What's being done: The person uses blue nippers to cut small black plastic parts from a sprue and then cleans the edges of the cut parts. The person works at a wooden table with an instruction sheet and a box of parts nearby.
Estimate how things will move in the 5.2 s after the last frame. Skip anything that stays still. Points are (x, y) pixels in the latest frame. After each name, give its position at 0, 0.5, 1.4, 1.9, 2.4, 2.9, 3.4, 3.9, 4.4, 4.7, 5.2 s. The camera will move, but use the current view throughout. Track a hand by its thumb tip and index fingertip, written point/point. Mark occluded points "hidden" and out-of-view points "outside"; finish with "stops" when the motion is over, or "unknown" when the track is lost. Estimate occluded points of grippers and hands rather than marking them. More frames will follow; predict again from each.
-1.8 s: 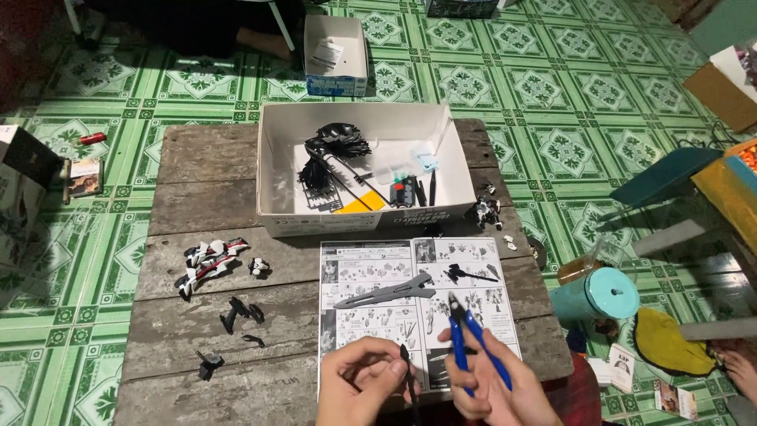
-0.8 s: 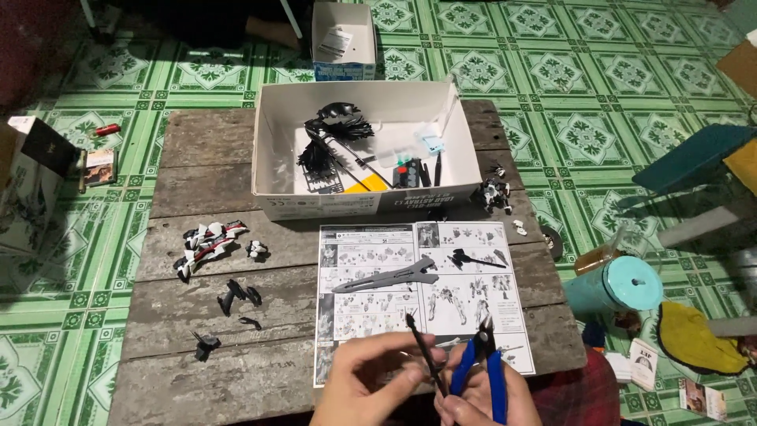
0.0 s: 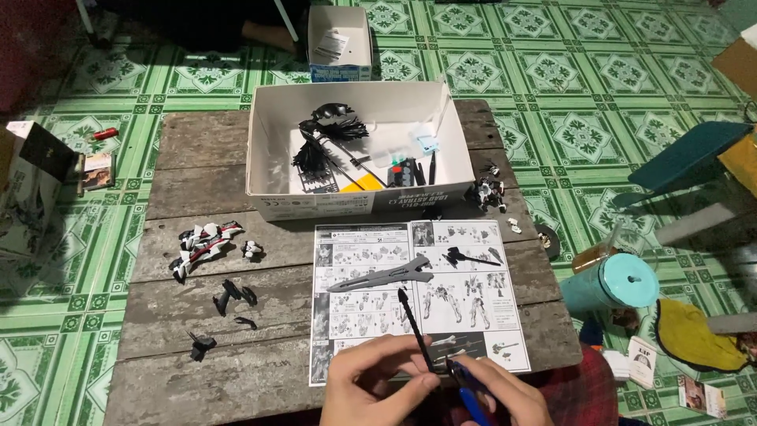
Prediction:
blue-handled nippers: (467, 393) (460, 399) (467, 400) (471, 405) (471, 406) (471, 405) (478, 395) (488, 392) (479, 366) (479, 405) (456, 421)
long black pointed rod: (421, 346) (423, 345) (427, 343) (431, 344) (430, 343) (430, 343) (422, 339) (400, 332) (413, 338) (384, 322) (385, 322)
left hand: (438, 378)/(430, 340) (438, 380)/(432, 346) (438, 377)/(435, 342) (439, 378)/(434, 347) (436, 376)/(435, 351) (436, 375)/(436, 348) (430, 371)/(428, 345) (417, 355)/(413, 342) (445, 393)/(448, 369) (420, 369)/(415, 349) (417, 364)/(412, 344)
right hand: (458, 404)/(449, 357) (464, 404)/(445, 366) (463, 424)/(451, 372) (467, 425)/(457, 376) (465, 425)/(448, 376) (467, 425)/(452, 377) (477, 406)/(460, 372) (492, 366)/(462, 379) (460, 407)/(452, 369) (475, 393)/(447, 386) (441, 424)/(432, 395)

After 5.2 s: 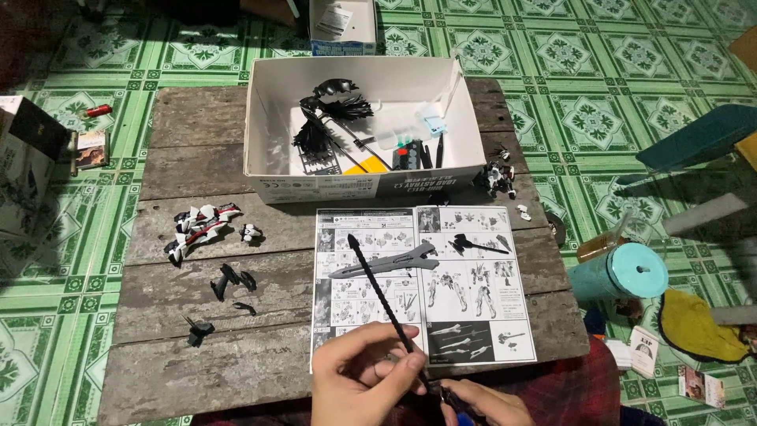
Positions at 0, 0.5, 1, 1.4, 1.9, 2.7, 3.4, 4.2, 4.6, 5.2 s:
blue-handled nippers: (459, 411) (457, 412) (455, 412) (457, 414) (462, 417) (465, 420) (467, 420) (476, 415) (471, 404) (484, 408)
left hand: (421, 355)/(416, 334) (422, 355)/(416, 334) (424, 356)/(419, 337) (424, 358)/(421, 342) (433, 375)/(430, 332) (431, 374)/(437, 332) (434, 373)/(438, 334) (428, 367)/(433, 334) (431, 381)/(437, 348) (432, 389)/(443, 359)
right hand: (443, 413)/(435, 385) (445, 414)/(434, 388) outside/(429, 389) outside/(431, 391) outside/(445, 389) outside/(445, 388) outside/(437, 391) outside/(455, 389) (482, 409)/(459, 375) (487, 405)/(475, 375)

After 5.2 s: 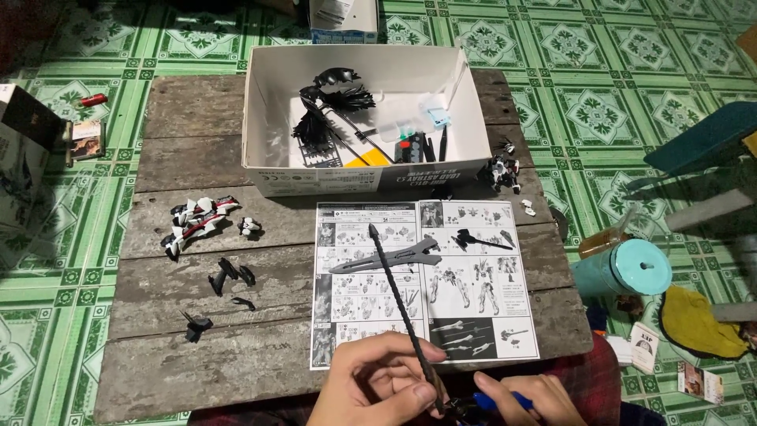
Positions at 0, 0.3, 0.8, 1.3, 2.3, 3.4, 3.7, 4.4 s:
blue-handled nippers: (485, 405) (488, 406) (503, 387) (502, 336) (522, 273) (525, 265) stops
long black pointed rod: (402, 310) (409, 311) (407, 312) (380, 296) (372, 286) (627, 344) (566, 334) (592, 357)
gray forked blade piece: (390, 258) (390, 258) (390, 258) (390, 258) (390, 258) (390, 258) (388, 259) (371, 312)
left hand: (434, 387)/(445, 356) (438, 394)/(449, 362) (439, 387)/(447, 355) (413, 352)/(421, 338) (387, 327)/(396, 308) (397, 296)/(394, 276) (394, 265)/(382, 251) (383, 325)/(378, 297)
right hand: (488, 402)/(476, 372) (478, 411)/(479, 373) (485, 392)/(507, 349) (487, 353)/(512, 308) (500, 303)/(506, 261) (604, 330)/(603, 314) (550, 338)/(543, 323) (579, 353)/(576, 337)

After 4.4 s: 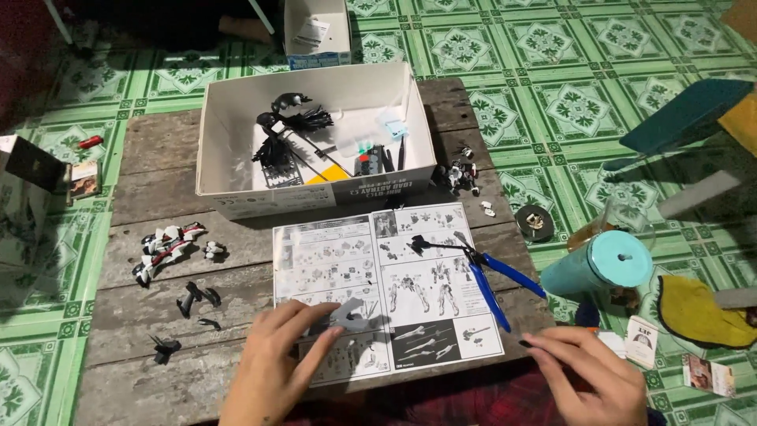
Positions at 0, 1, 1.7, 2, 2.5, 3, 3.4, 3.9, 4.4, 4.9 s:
long black pointed rod: (544, 353) (542, 357) (508, 377) (448, 389) hidden hidden hidden hidden (527, 362) (493, 392)
gray forked blade piece: (322, 323) (341, 339) (362, 371) (382, 388) (389, 394) (391, 402) (361, 384) outside (340, 424) outside
left hand: (338, 335)/(336, 307) (374, 357)/(365, 312) (397, 391)/(389, 348) (412, 405)/(407, 361) (415, 409)/(412, 367) (420, 411)/(411, 375) (405, 416)/(394, 361) outside/(402, 424) (401, 408)/(397, 397) (405, 409)/(404, 393)
right hand: (532, 350)/(528, 334) (526, 350)/(527, 336) (488, 380)/(492, 364) (441, 391)/(444, 385) (444, 404)/(437, 396) (456, 421)/(442, 397) outside/(422, 411) outside/(403, 421) (536, 368)/(535, 355) outside/(523, 393)

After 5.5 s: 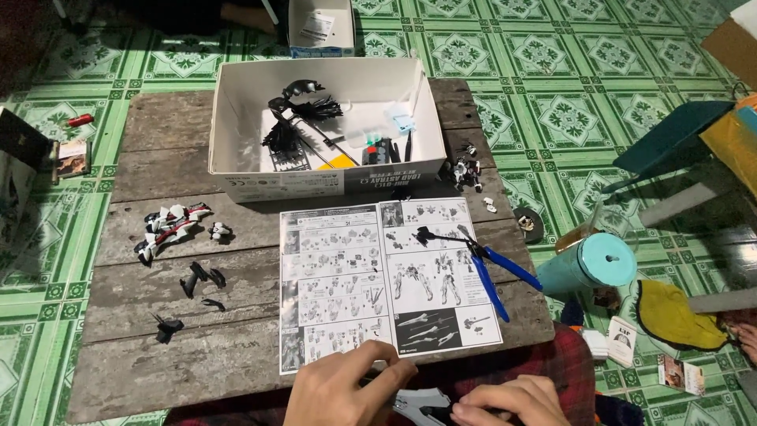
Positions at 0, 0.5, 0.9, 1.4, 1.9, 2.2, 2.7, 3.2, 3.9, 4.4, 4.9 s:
long black pointed rod: (455, 411) (450, 405) (450, 404) (566, 385) (605, 383) (605, 378) (535, 365) (467, 352) (323, 300) (331, 346) (322, 349)
gray forked blade piece: (396, 401) (394, 396) (394, 395) (353, 332) (346, 330) (344, 329) (321, 311) (298, 307) stops
black axe-shaped plastic part: (433, 237) (433, 237) (433, 237) (433, 237) (433, 237) (433, 237) (433, 237) (433, 237) (425, 238) (418, 349) (419, 357)
left hand: (402, 366)/(409, 363) (404, 373)/(406, 359) (397, 364)/(406, 355) (361, 344)/(360, 314) (354, 343)/(356, 312) (352, 343)/(358, 312) (337, 328)/(328, 291) (402, 353)/(399, 315) (375, 322)/(370, 307) (389, 353)/(372, 345) (401, 359)/(388, 354)
right hand: (457, 421)/(448, 406) (459, 420)/(446, 398) (459, 417)/(447, 399) (550, 390)/(563, 377) (672, 417)/(650, 405) (656, 382)/(632, 371) (632, 378)/(602, 338) (522, 364)/(517, 353) (426, 248)/(426, 235) (424, 347)/(415, 341) (419, 355)/(418, 345)

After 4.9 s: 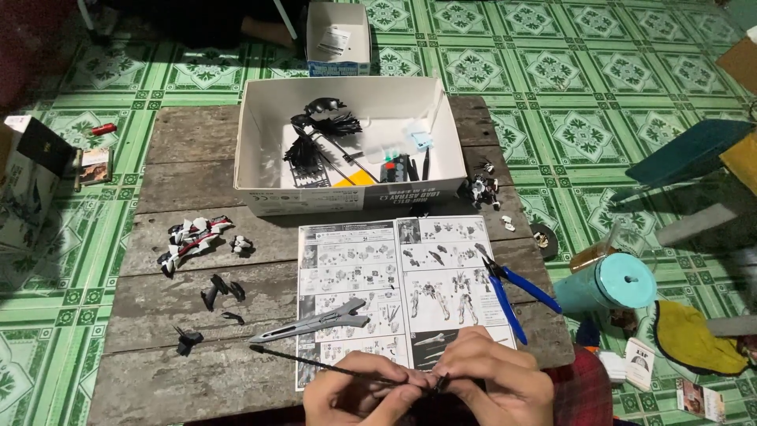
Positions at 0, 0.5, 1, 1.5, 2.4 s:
long black pointed rod: (341, 369) (326, 381) (347, 388) (388, 410) (351, 364)
black axe-shaped plastic part: (441, 383) (438, 386) (436, 383) (446, 403) (445, 372)
left hand: (420, 383)/(407, 377) (419, 378)/(405, 377) (419, 379)/(410, 377) (418, 412)/(420, 405) (429, 363)/(432, 365)
right hand: (442, 381)/(439, 369) (440, 376)/(439, 372) (450, 392)/(442, 373) outside/(448, 398) (451, 369)/(455, 360)

